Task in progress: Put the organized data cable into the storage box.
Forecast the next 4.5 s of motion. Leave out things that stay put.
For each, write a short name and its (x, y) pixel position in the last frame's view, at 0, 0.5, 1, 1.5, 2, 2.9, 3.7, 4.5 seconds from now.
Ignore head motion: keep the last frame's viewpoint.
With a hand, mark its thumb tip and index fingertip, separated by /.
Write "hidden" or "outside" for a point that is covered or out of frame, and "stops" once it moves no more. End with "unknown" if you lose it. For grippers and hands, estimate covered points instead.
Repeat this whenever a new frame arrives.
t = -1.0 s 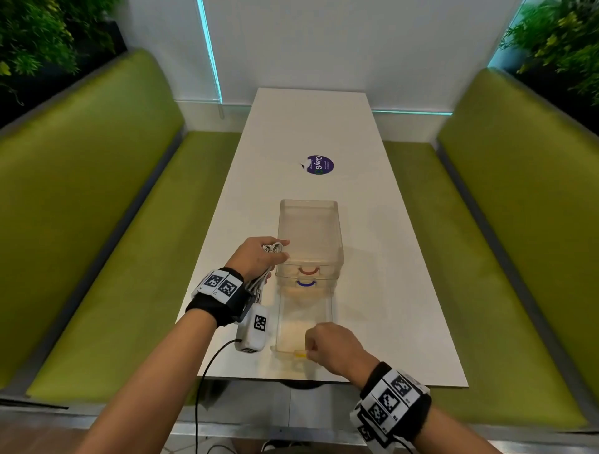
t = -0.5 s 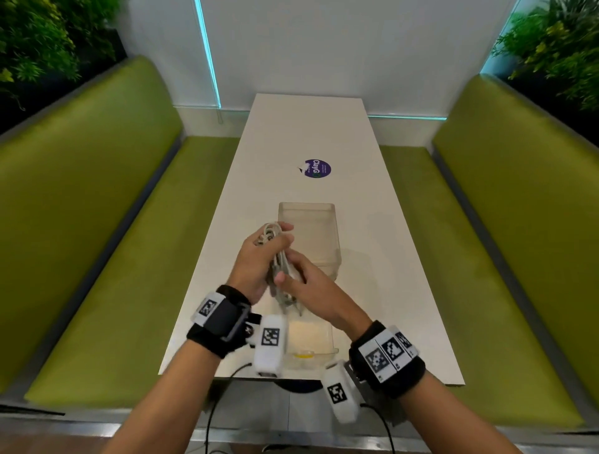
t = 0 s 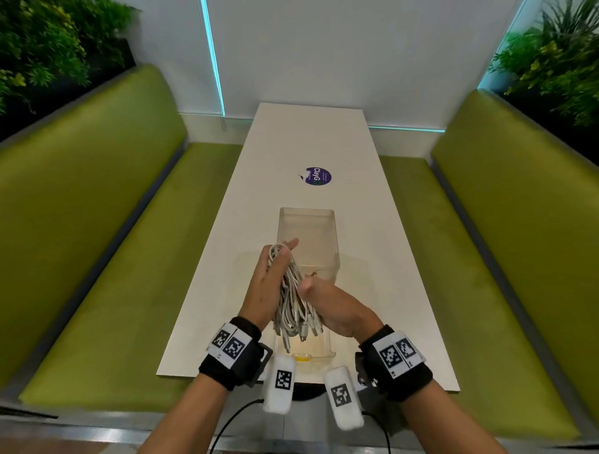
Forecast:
bundle of white data cables: (291, 295) (306, 297) (296, 301) (298, 309) (298, 316) (296, 301) (296, 301) hidden
clear drawer with yellow handle: (306, 337) (306, 337) (306, 337) (306, 337) (301, 319) (301, 310) (301, 299) (301, 292)
left hand: (286, 246)/(296, 238) (277, 240)/(297, 237) (276, 272)/(298, 253) (273, 271)/(295, 250) (273, 272)/(296, 251) (272, 272)/(296, 252) (274, 272)/(297, 252) (279, 270)/(289, 245)
right hand: (291, 274)/(269, 273) (287, 296)/(289, 297) (305, 310)/(307, 309) (283, 318)/(315, 294) (299, 350)/(300, 295) (309, 321)/(300, 305) (319, 328)/(313, 314) (309, 298)/(326, 268)

